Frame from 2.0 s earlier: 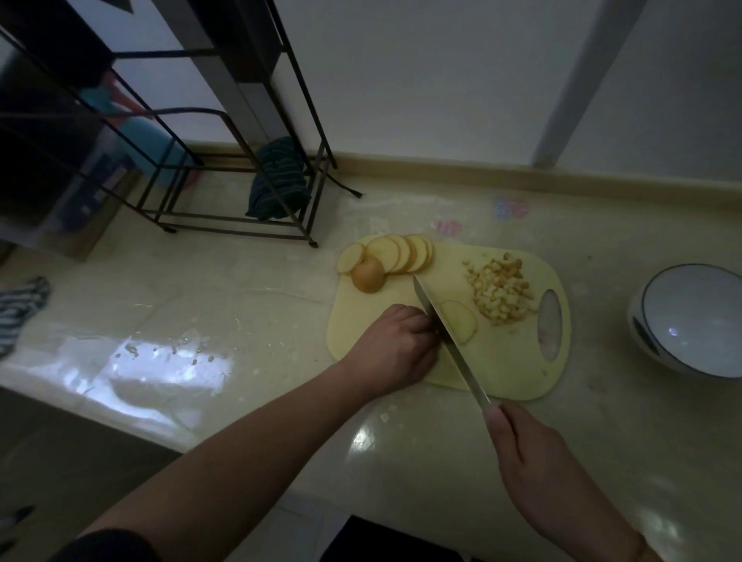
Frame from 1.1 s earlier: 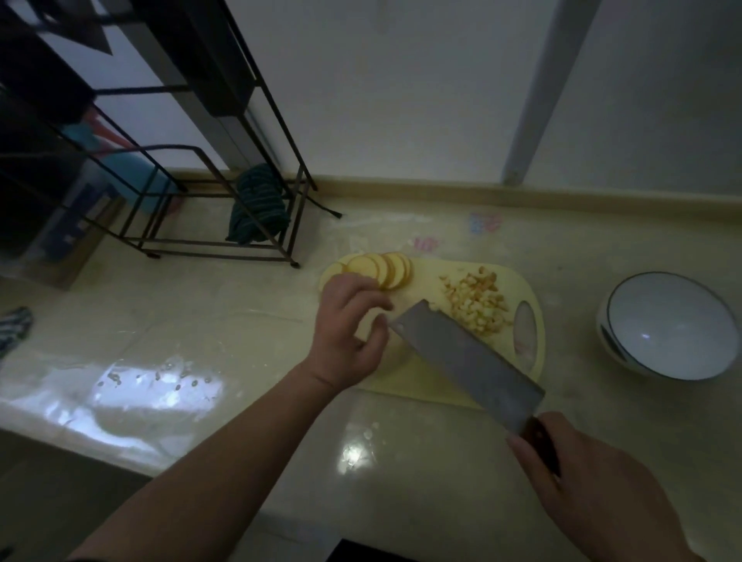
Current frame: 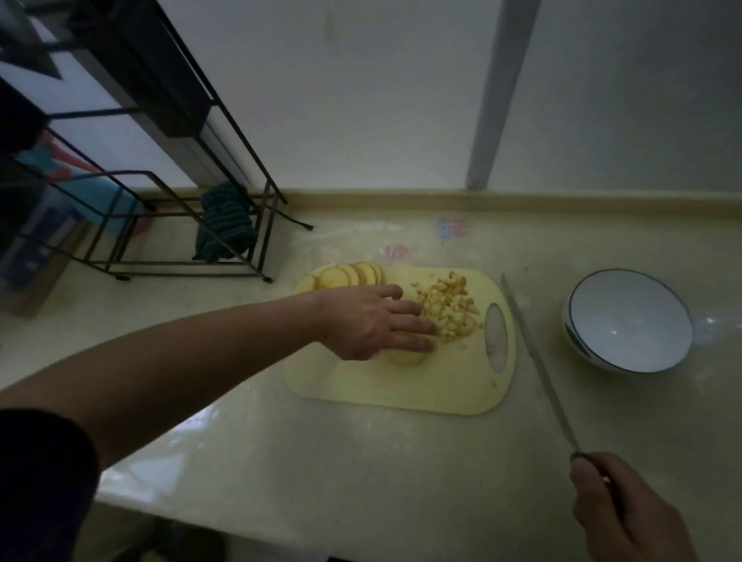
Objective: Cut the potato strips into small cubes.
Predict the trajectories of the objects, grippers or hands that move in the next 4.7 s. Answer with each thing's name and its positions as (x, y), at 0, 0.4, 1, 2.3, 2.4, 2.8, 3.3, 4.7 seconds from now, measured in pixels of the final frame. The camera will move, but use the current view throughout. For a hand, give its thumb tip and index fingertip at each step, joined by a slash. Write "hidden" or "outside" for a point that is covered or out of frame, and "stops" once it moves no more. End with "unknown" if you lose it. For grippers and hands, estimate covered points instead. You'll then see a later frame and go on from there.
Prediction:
cleaver with dark red handle: (554, 396) (533, 416) (464, 388) (421, 364) (421, 366) (415, 365) (418, 381) (410, 382)
bunch of potato strips: (405, 348) (407, 345) (392, 340) (385, 338) stops
left hand: (383, 342)/(431, 335) (388, 353)/(421, 354) (389, 361)/(405, 343) (390, 353)/(377, 313) (390, 351)/(378, 313) (395, 356)/(391, 341) (396, 350)/(392, 342) (389, 353)/(392, 340)
right hand: (572, 466)/(558, 454) (543, 475)/(540, 473) (487, 441)/(487, 470) (438, 397)/(448, 435) (438, 395)/(447, 435) (430, 395)/(437, 434) (437, 417)/(444, 456) (431, 429)/(427, 453)

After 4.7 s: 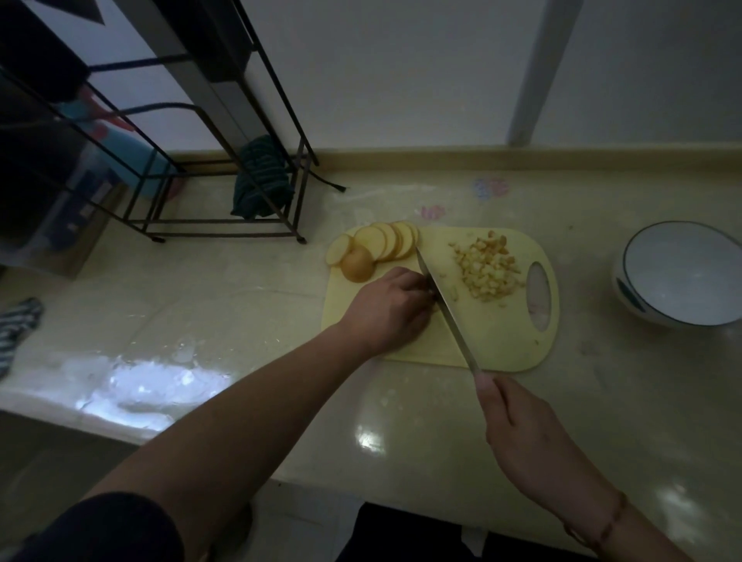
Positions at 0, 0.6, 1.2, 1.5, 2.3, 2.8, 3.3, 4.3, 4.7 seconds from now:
cleaver with dark red handle: (457, 333) (462, 316) (456, 327) (473, 324) (452, 326) (446, 320) (460, 324) (457, 325) (452, 321)
left hand: (428, 310)/(429, 300) (429, 310)/(432, 301) (429, 310)/(429, 301) (429, 309)/(428, 302) (424, 310)/(424, 298) (426, 310)/(425, 301) (423, 312)/(421, 303) (407, 285)/(413, 279) (410, 287)/(417, 280)
right hand: (481, 375)/(472, 403) (489, 340)/(487, 384) (475, 362)/(482, 400) (505, 348)/(505, 394) (475, 364)/(481, 405) (461, 357)/(468, 394) (486, 357)/(485, 394) (477, 356)/(484, 397) (472, 354)/(478, 394)

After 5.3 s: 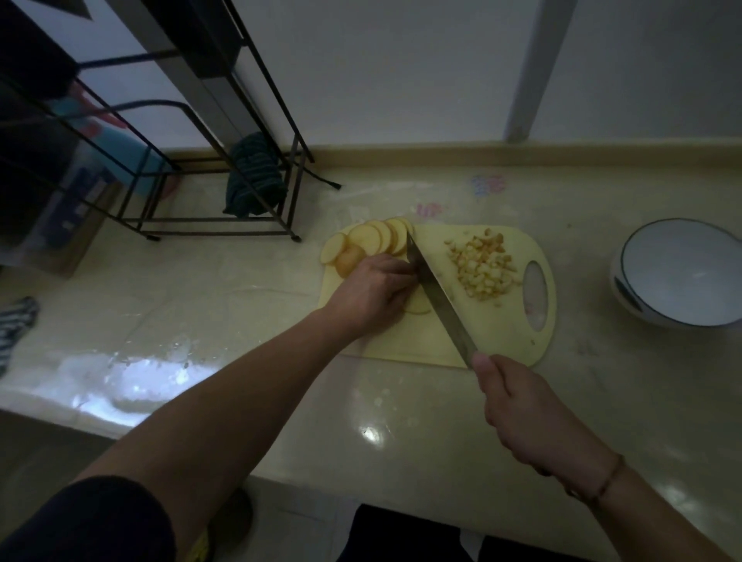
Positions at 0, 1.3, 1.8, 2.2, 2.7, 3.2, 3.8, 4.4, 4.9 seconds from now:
cleaver with dark red handle: (452, 322) (464, 321) (475, 320) (478, 322) (485, 325) (479, 325) (445, 338) (447, 323) (452, 332)
left hand: (406, 285)/(416, 278) (423, 272)/(418, 250) (425, 277)/(420, 247) (423, 271)/(411, 242) (400, 271)/(393, 251) (389, 286)/(391, 273) (411, 313)/(403, 286) (417, 308)/(410, 289) (418, 304)/(411, 295)
right hand: (477, 349)/(483, 392) (493, 347)/(491, 391) (507, 341)/(502, 385) (510, 343)/(504, 387) (520, 351)/(518, 397) (511, 357)/(513, 401) (474, 380)/(473, 416) (476, 356)/(484, 396) (483, 367)/(487, 406)

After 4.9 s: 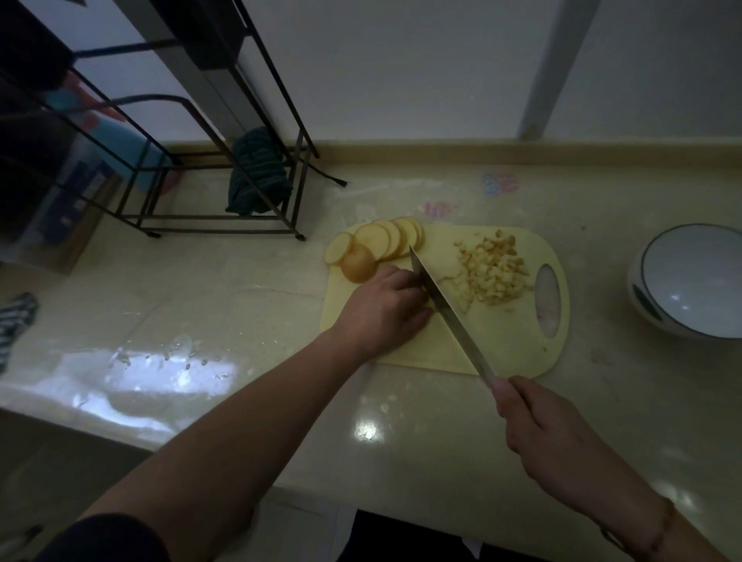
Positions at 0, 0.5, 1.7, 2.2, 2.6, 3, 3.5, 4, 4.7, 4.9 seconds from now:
cleaver with dark red handle: (465, 341) (469, 328) (461, 345) (480, 323) (458, 333) (459, 343) (449, 326) (467, 333) (473, 338) (462, 342)
left hand: (426, 308)/(420, 298) (431, 305)/(420, 306) (422, 309)/(423, 304) (425, 308)/(422, 307) (417, 312)/(415, 308) (418, 311)/(416, 308) (417, 308)/(419, 306) (417, 311)/(418, 307) (405, 309)/(403, 304) (400, 315)/(398, 307)
right hand: (498, 379)/(501, 419) (507, 356)/(509, 401) (496, 390)/(490, 421) (515, 351)/(518, 397) (491, 367)/(503, 410) (496, 384)/(503, 422) (476, 353)/(492, 391) (505, 358)/(509, 403) (510, 371)/(526, 416) (499, 379)/(518, 423)

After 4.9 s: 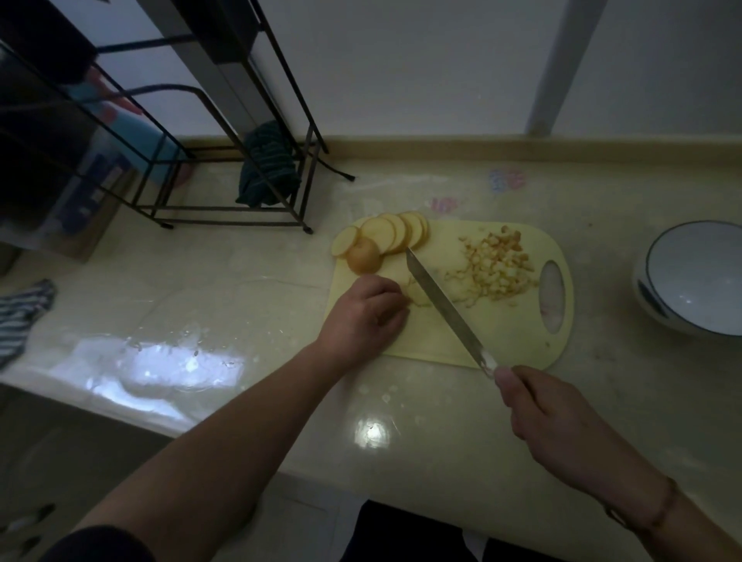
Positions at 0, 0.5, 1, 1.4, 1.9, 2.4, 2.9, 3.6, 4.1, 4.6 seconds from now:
cleaver with dark red handle: (463, 333) (452, 329) (446, 322) (473, 324) (443, 328) (447, 331) (467, 331) (517, 301) (536, 318) (547, 317)
left hand: (403, 307)/(402, 300) (413, 302)/(413, 298) (415, 301)/(417, 299) (416, 300)/(415, 300) (402, 304)/(401, 301) (408, 300)/(410, 298) (407, 302)/(407, 297) (449, 281)/(445, 276) (450, 299)/(439, 290) (515, 293)/(488, 275)
right hand: (498, 369)/(516, 413) (486, 364)/(503, 407) (476, 350)/(486, 392) (510, 351)/(521, 398) (478, 360)/(496, 404) (478, 366)/(488, 405) (507, 358)/(516, 404) (564, 329)/(564, 379) (566, 361)/(594, 368) (561, 351)/(574, 329)

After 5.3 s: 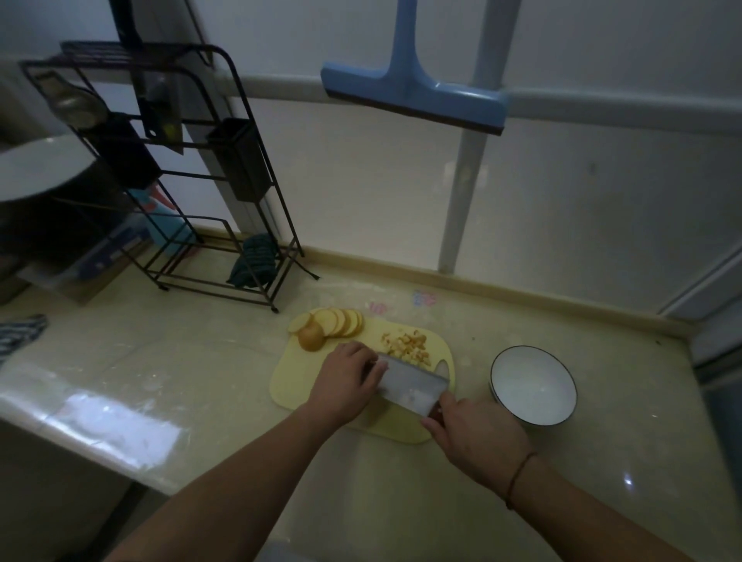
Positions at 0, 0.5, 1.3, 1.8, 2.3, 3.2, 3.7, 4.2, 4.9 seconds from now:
cleaver with dark red handle: (417, 390) (415, 395) (410, 398) (419, 393) (428, 384) (428, 362) (382, 401) (395, 398) (378, 394)
round potato slice: (325, 322) hidden hidden (334, 312) (337, 370) (334, 371) (325, 375) (318, 377) (351, 378)
left hand: (383, 358)/(374, 364) (352, 339)/(351, 312) (358, 334)/(358, 308) (342, 322)/(328, 310) (351, 383)/(342, 366) (385, 354)/(382, 354) (340, 390)/(335, 367) (328, 394)/(323, 365) (361, 395)/(357, 371)
right hand: (419, 413)/(437, 398) (430, 422)/(450, 421) (426, 413)/(452, 441) (430, 420)/(442, 434) (454, 395)/(446, 436) (449, 386)/(440, 422) (404, 419)/(399, 455) (419, 416)/(414, 454) (387, 417)/(393, 453)

